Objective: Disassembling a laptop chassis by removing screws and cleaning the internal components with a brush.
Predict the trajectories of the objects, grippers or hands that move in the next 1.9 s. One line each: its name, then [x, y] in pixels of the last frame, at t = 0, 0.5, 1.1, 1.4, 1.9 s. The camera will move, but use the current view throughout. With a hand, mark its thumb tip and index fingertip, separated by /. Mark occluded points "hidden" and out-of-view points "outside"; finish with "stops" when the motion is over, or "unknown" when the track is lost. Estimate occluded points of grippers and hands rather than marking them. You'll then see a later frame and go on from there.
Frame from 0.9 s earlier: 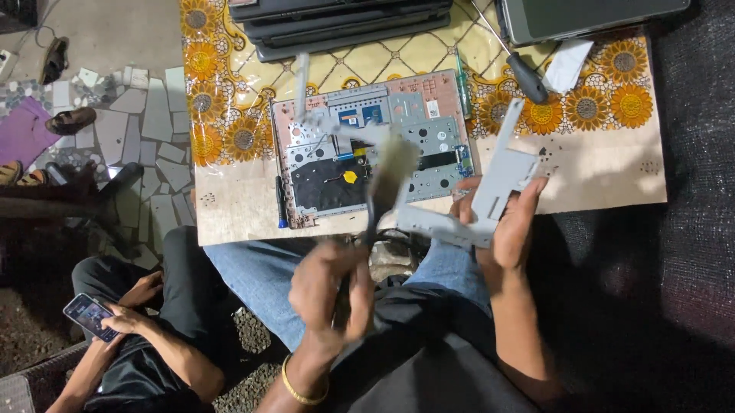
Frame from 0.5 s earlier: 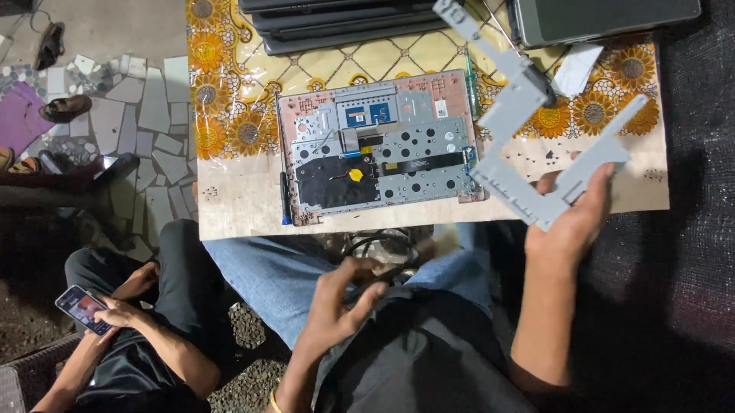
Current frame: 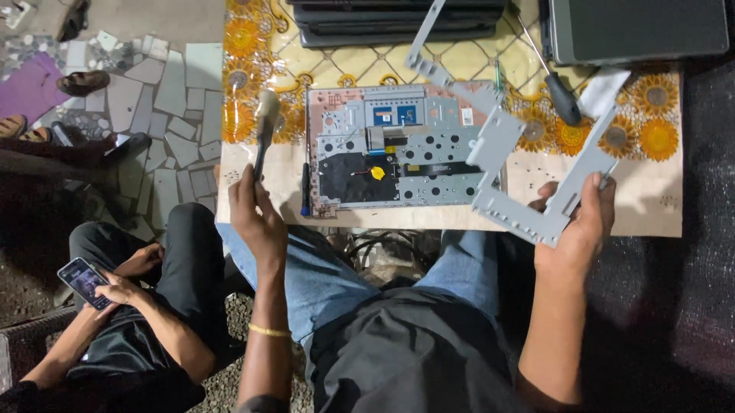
gray metal laptop bracket: [497, 155] [418, 205] [413, 154] [448, 136] [422, 137]
left hand: [258, 185]/[249, 166] [276, 183]/[277, 172] [329, 141]/[314, 115] [429, 196]/[421, 168] [332, 132]/[336, 112]
right hand: [596, 175]/[588, 181] [500, 190]/[495, 194] [493, 155]/[495, 138] [475, 180]/[487, 169] [600, 196]/[562, 138]

